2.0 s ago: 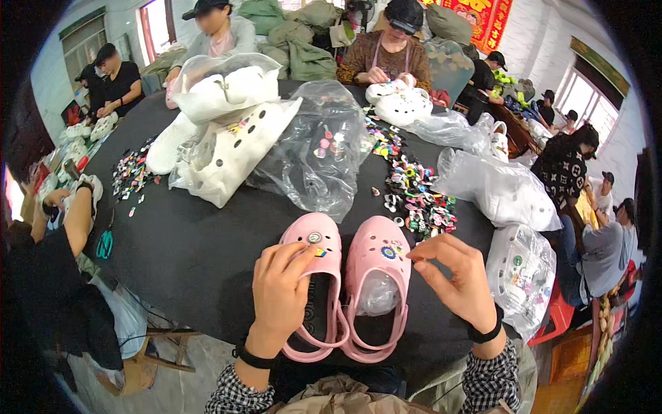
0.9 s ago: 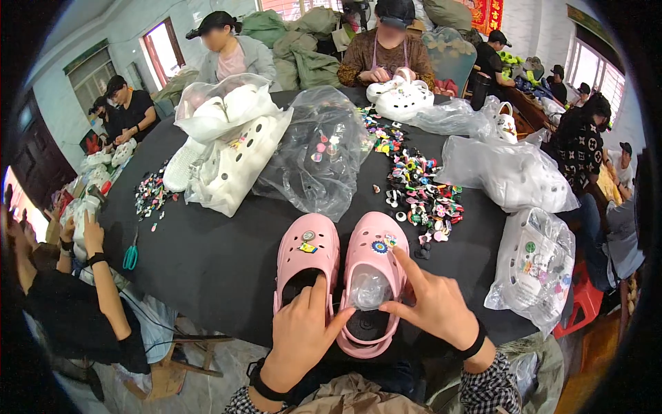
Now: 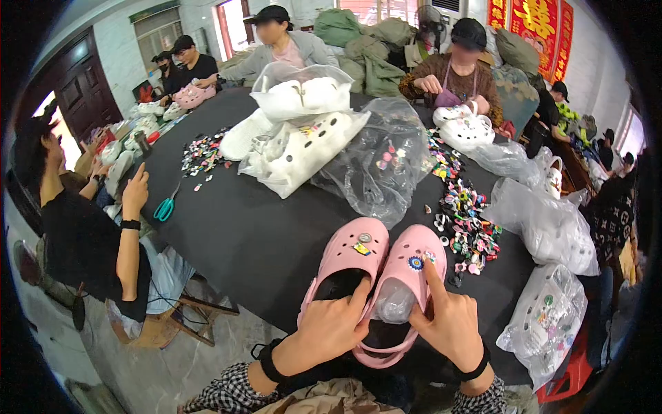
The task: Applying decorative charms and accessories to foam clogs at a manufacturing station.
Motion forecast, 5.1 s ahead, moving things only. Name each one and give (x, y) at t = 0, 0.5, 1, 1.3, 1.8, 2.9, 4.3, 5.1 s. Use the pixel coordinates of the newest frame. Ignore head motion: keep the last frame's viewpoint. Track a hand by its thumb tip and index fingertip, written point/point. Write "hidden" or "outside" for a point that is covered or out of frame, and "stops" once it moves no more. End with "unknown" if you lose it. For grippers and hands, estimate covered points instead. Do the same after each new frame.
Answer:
pair of pink clogs: (374, 285) (234, 276) (170, 259) (218, 230) (199, 203) (126, 180) stops
clear plastic bag: (545, 225) (545, 225) (545, 225) (545, 225) (545, 225) (545, 225) (307, 285) (326, 291)
left hand: (362, 321)/(362, 277) (272, 299)/(282, 260) (264, 274)/(260, 263) (208, 233)/(206, 228) (186, 205)/(186, 202) (338, 315)/(350, 297) (239, 311)/(234, 280) (262, 305)/(260, 290)
right hand: (412, 311)/(431, 261) (324, 315)/(330, 267) (318, 312)/(306, 268) (370, 318)/(358, 288) (514, 313)/(516, 295) (556, 224)/(569, 197) (351, 352)/(336, 338) (396, 222)/(398, 217)

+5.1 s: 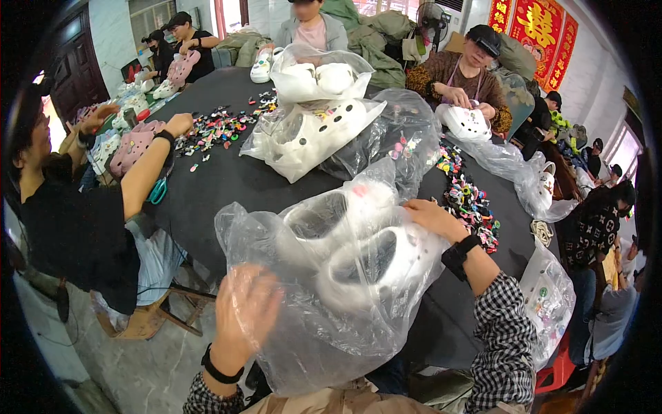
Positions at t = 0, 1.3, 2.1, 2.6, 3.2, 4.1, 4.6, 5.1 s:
clear plastic bag: (331, 279) (501, 178) (395, 229) (350, 271) (353, 264) (373, 261) (369, 302) (350, 277)
white clog with orange-pink charm: (336, 215) (305, 234) hidden hidden hidden hidden hidden hidden
white clog with panda charm: (381, 264) (359, 272) hidden hidden hidden (401, 273) stops
left hand: (276, 296)/(273, 280) (314, 276)/(295, 281) (305, 234)/(308, 193) (213, 273)/(189, 285) (247, 236)/(246, 216) (281, 259)/(303, 207) (357, 296)/(342, 205) (326, 329)/(355, 286)
right hand: (403, 213)/(403, 208) (601, 161)/(597, 150) (346, 373)/(342, 338) (486, 344)/(485, 337) (437, 258)/(428, 228) (411, 299)/(397, 262) (454, 281)/(397, 237) (396, 258)/(357, 246)

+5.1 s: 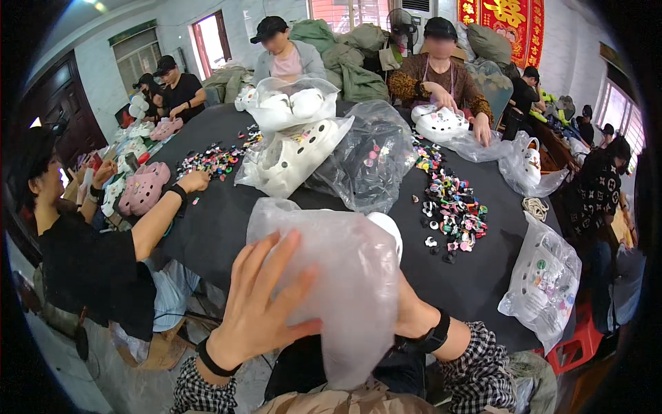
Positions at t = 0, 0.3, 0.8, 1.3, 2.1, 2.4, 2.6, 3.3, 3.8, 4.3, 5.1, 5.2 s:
clear plastic bag: (336, 277) (307, 262) (251, 279) (228, 230) (296, 263) (283, 236) (268, 243) (280, 279) (282, 277) (284, 262) (289, 274) (291, 274)
white clog with panda charm: (386, 233) (386, 233) (386, 233) (386, 233) (386, 233) (386, 233) (386, 233) (386, 233) (386, 233) (341, 253) (364, 262) (364, 262)
left hand: (311, 320)/(318, 272) (288, 302)/(255, 274) (253, 272)/(197, 224) (222, 270)/(172, 244) (295, 312)/(286, 267) (262, 294)/(211, 203) (280, 291)/(236, 225) (280, 306)/(295, 290) (287, 293)/(287, 267) (298, 301)/(307, 280) (288, 308)/(290, 286) (287, 301)/(288, 279)
right hand: (362, 249)/(330, 245) (366, 239)/(315, 239) (305, 266)/(261, 260) (279, 321)/(294, 223) (320, 257)/(302, 226) (315, 214)/(304, 171) (285, 234)/(286, 185) (322, 282)/(302, 270) (317, 276)/(321, 262) (353, 296)/(339, 276) (319, 285)/(307, 270) (318, 288)/(310, 269)

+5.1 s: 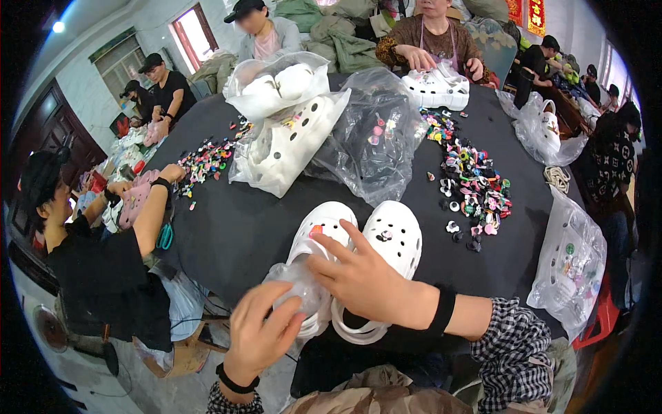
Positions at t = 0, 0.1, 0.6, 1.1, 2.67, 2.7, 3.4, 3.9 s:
clear plastic bag: (298, 288) (300, 287) (300, 270) hidden (303, 279) stops
left hand: (302, 320)/(301, 298) (300, 313)/(298, 291) (311, 297)/(316, 278) (306, 296)/(309, 271) (394, 288)/(384, 244) (395, 287)/(384, 242) (394, 285)/(382, 232) (388, 284)/(377, 230)
right hand: (334, 291)/(320, 275) (334, 294)/(323, 273) (417, 245)/(406, 226) (454, 225)/(453, 217) (406, 247)/(405, 236) (405, 246)/(405, 235) (399, 247)/(395, 238) (398, 245)/(398, 238)

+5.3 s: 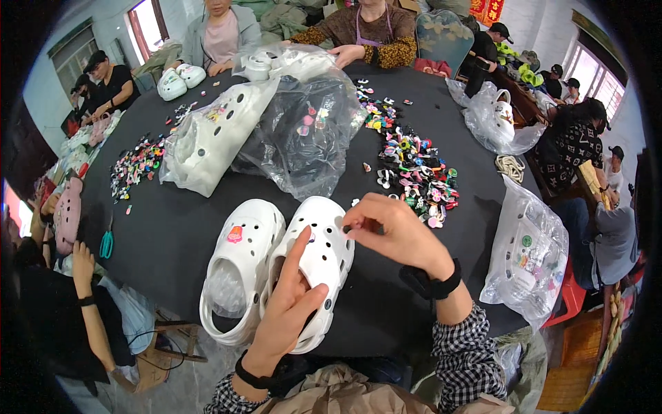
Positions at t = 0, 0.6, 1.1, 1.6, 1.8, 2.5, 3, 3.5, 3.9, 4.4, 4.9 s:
pink and gray charm: (345, 229) (329, 244) (330, 247) (331, 251) (330, 253) (330, 249) stops
left hand: (329, 291)/(309, 229) (332, 291)/(311, 231) (333, 292)/(311, 230) (334, 296)/(314, 232) (334, 297)/(313, 233) (336, 301)/(320, 240) (332, 297)/(318, 244) (279, 322)/(281, 280) (229, 292)/(212, 246) stops
right hand: (356, 232)/(354, 221) (342, 247)/(334, 235) (340, 245)/(334, 236) (340, 243)/(336, 238) (337, 246)/(333, 239) (328, 248)/(309, 201) (380, 179)/(373, 166) (392, 188)/(384, 184) (393, 203)/(390, 191) (393, 198)/(388, 188) (392, 192)/(387, 187)

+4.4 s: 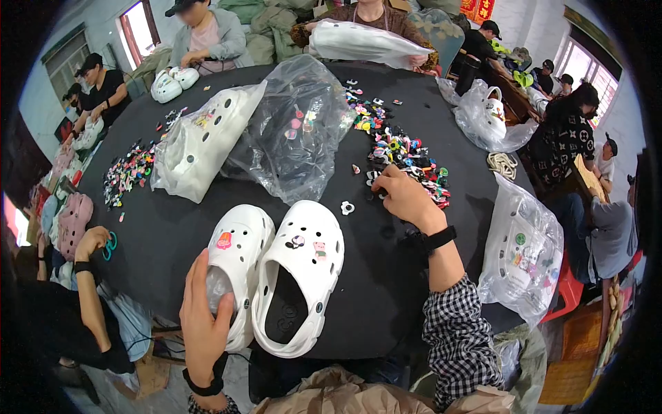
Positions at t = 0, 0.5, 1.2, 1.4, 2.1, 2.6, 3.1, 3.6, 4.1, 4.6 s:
small blue charm: hidden (375, 203) (378, 202) (374, 197) (264, 233) (248, 244) (250, 245) (250, 252) stops
left hand: (223, 298)/(203, 254) (224, 299)/(204, 255) (229, 298)/(208, 254) (229, 297)/(214, 255) (236, 296)/(235, 265) (236, 297)/(236, 265) (233, 301)/(233, 280) (234, 303)/(229, 274) stops
right hand: (381, 200)/(376, 190) (380, 193)/(375, 189) (381, 202)/(374, 193) (379, 197)/(373, 190) (276, 232)/(263, 220) (260, 242)/(249, 232) (259, 240)/(249, 233) (256, 246)/(250, 242) (252, 244)/(251, 237) (255, 251)/(255, 241)

